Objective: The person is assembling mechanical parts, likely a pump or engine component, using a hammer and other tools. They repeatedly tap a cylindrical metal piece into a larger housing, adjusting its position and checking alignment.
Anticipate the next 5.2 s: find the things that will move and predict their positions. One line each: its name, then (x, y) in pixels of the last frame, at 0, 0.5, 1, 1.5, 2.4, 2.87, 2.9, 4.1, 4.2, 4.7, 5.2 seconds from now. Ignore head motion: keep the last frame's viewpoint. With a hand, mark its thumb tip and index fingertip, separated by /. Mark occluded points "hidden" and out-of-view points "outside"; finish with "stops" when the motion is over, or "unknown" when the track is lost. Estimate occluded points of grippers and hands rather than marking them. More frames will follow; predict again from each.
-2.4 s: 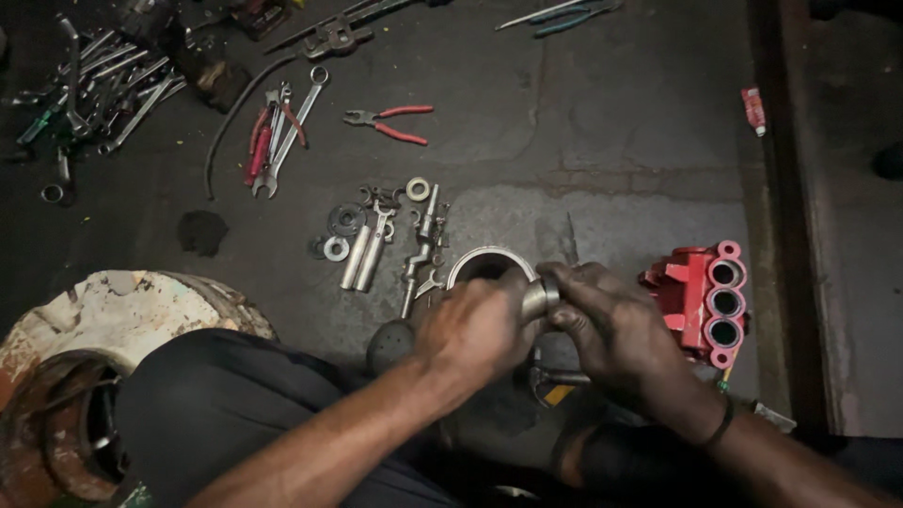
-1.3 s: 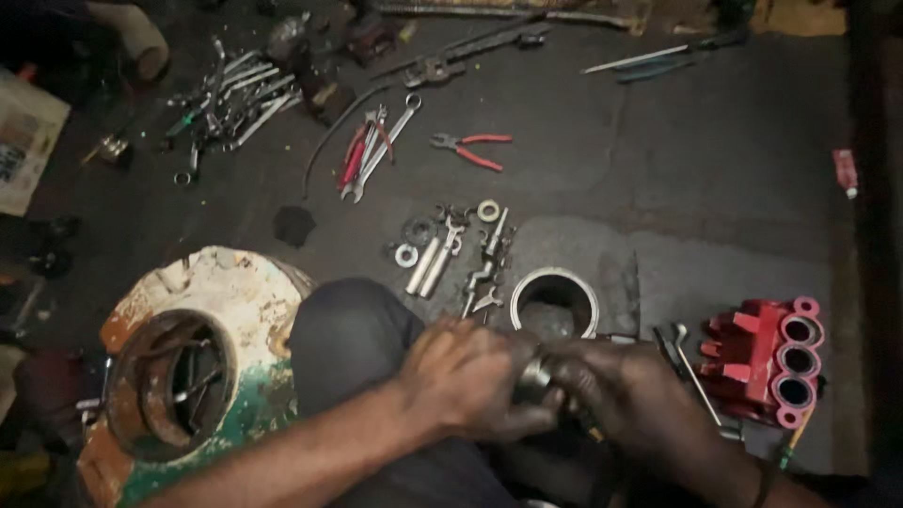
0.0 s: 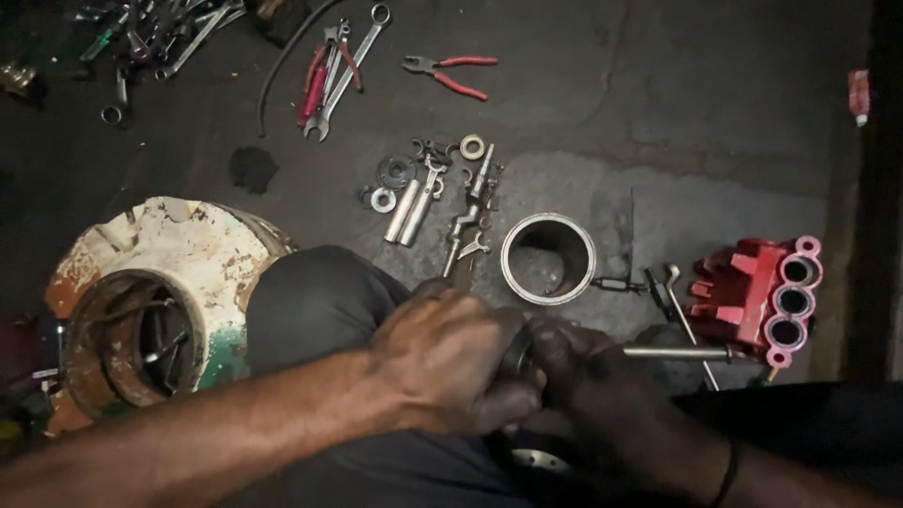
steel claw hammer: (646, 353) (646, 353) (646, 353) (646, 353) (646, 353) (646, 353) (646, 353) (688, 305) (661, 297) (618, 312) (626, 312)
steel cylindrical plunger: hidden hidden hidden hidden (501, 333) (506, 320) (505, 319) (531, 303) (530, 306) stops
small dark seal ring: (521, 354) (517, 331) (528, 331) (576, 318) (603, 285) (582, 271) stops
left hand: (521, 392)/(490, 352) (540, 358)/(526, 275) (563, 350)/(537, 283) (581, 294)/(574, 296) (586, 283)/(577, 282) (573, 263)/(575, 277) (573, 264)/(573, 278) (592, 279)/(575, 280) (590, 278)/(576, 276) (588, 280)/(578, 280) (580, 281)/(579, 277)
right hand: (537, 337)/(523, 386) (525, 291)/(489, 299) (552, 289)/(535, 300) (587, 281)/(581, 281) (652, 272)/(632, 252) (604, 294)/(616, 256) (604, 294)/(616, 258) (657, 359)/(657, 346) (642, 352)/(653, 350) (610, 359)/(636, 359) (618, 347)/(646, 362)

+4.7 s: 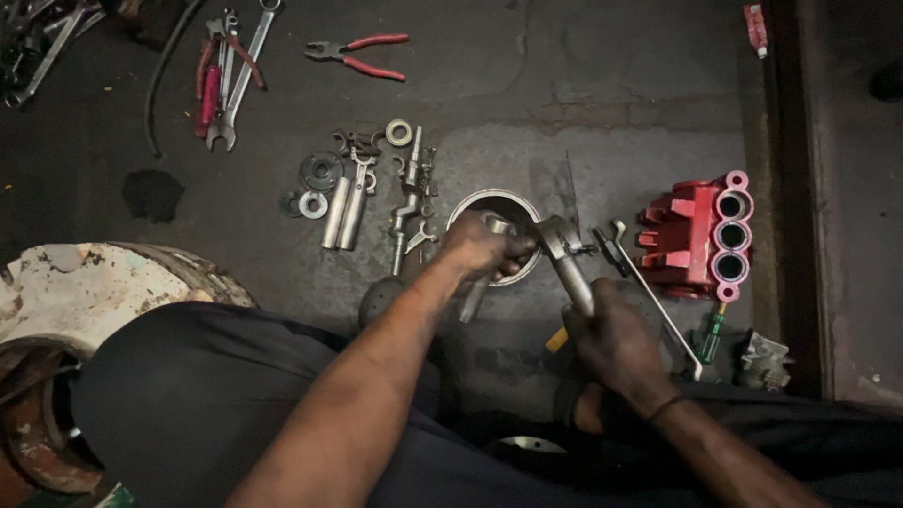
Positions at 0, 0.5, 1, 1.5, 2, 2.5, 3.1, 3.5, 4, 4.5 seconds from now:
steel claw hammer: (567, 268) (574, 268) (573, 266) (571, 272) (569, 272) (586, 256) (603, 251) (574, 264) (592, 254) (581, 262)
steel cylindrical plunger: (480, 279) (481, 282) (478, 283) (474, 285) (474, 284) (466, 289) stops
small dark seal ring: (525, 240) (529, 240) hidden hidden hidden (527, 237) (533, 233) (532, 239) (536, 230) (536, 224)
left hand: (534, 244)/(525, 245) (528, 246)/(527, 242) (534, 247)/(526, 244) (528, 253)/(522, 247) (509, 221)/(508, 229) (526, 245)/(515, 246) (530, 249)/(517, 243) (525, 257)/(521, 247) (528, 242)/(524, 240) (528, 246)/(524, 234)
right hand: (568, 314)/(591, 309) (572, 301)/(599, 309) (574, 299)/(595, 300) (573, 300)/(597, 307) (574, 300)/(596, 315) (591, 283)/(598, 294) (600, 288)/(616, 274) (579, 292)/(602, 301) (593, 289)/(610, 295) (588, 294)/(599, 305)

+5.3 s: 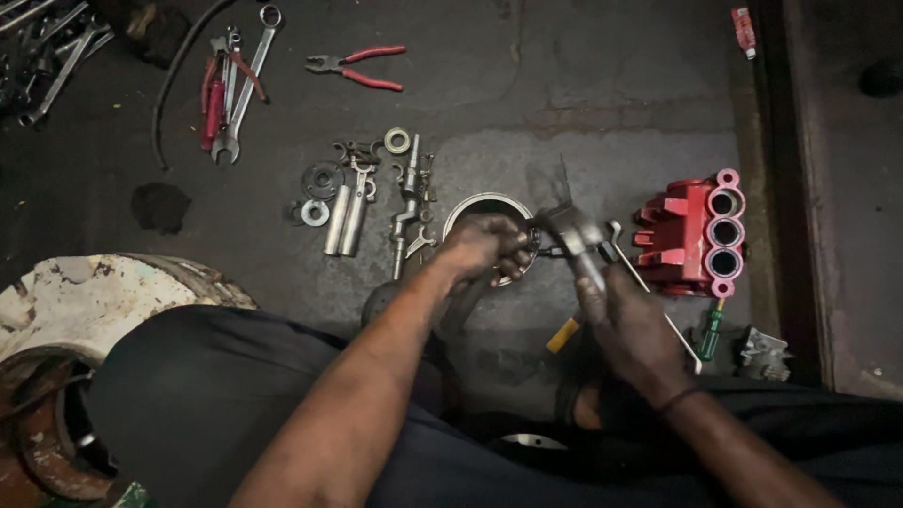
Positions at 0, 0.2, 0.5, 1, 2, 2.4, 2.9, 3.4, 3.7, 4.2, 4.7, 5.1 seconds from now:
steel claw hammer: (583, 260) (572, 260) (567, 269) (567, 266) (604, 243) (565, 263) (565, 264) (559, 265) (556, 258) (581, 244) (544, 214) (516, 192)
red-handled combination pliers: (353, 65) (353, 65) (353, 65) (353, 65) (353, 65) (353, 65) (353, 65) (353, 65) (353, 65) (353, 65) (353, 65) (353, 33)
steel cylindrical plunger: (467, 294) (467, 293) (467, 298) (465, 301) (473, 295) (473, 294) (473, 294) (465, 308) (461, 315) (467, 296) stops
small dark seal ring: (532, 237) (531, 232) hidden hidden (529, 225) hidden hidden hidden hidden (445, 243) hidden hidden
left hand: (524, 235)/(521, 239) (525, 236)/(522, 242) (525, 236)/(522, 242) (521, 237)/(521, 241) (523, 234)/(521, 237) (511, 232)/(519, 236) (494, 215)/(501, 238) (553, 349)/(548, 330) (532, 346)/(522, 333) (351, 187)/(339, 183) (360, 85)/(355, 105) (341, 41)/(351, 62)
right hand: (585, 289)/(602, 297) (573, 290)/(595, 298) (569, 294)/(589, 296) (568, 286)/(594, 295) (596, 276)/(611, 268) (568, 291)/(592, 296) (570, 289)/(595, 301) (567, 290)/(577, 290) (563, 280)/(582, 284) (557, 249)/(568, 250) (548, 220)/(559, 221) (523, 195)/(533, 175)

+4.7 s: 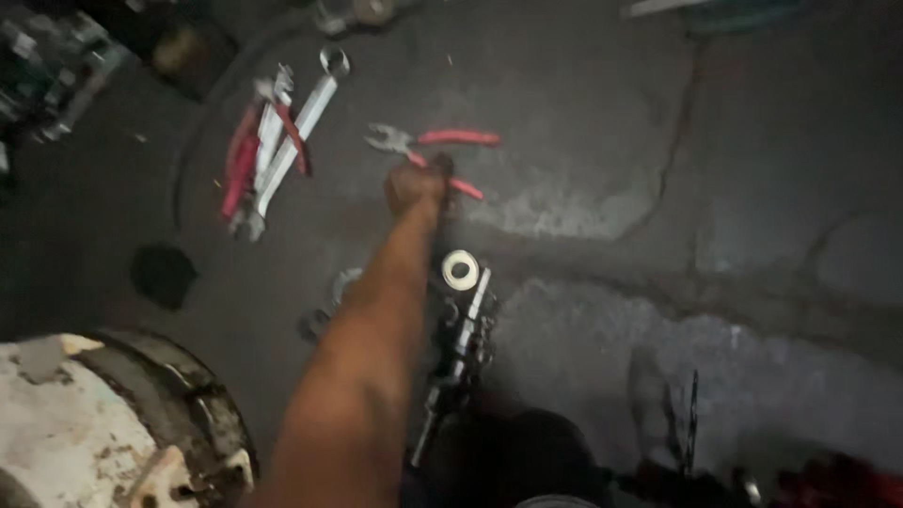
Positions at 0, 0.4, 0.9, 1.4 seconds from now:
steel claw hammer: (631, 395) (602, 353) (614, 365) (614, 365)
red-handled combination pliers: (423, 151) (449, 148) (396, 424) outside
left hand: (442, 161)/(429, 179) (435, 124)/(441, 148) (378, 438)/(439, 419) outside
right hand: (643, 431)/(654, 426) (627, 412)/(647, 385) (564, 487)/(571, 485) outside

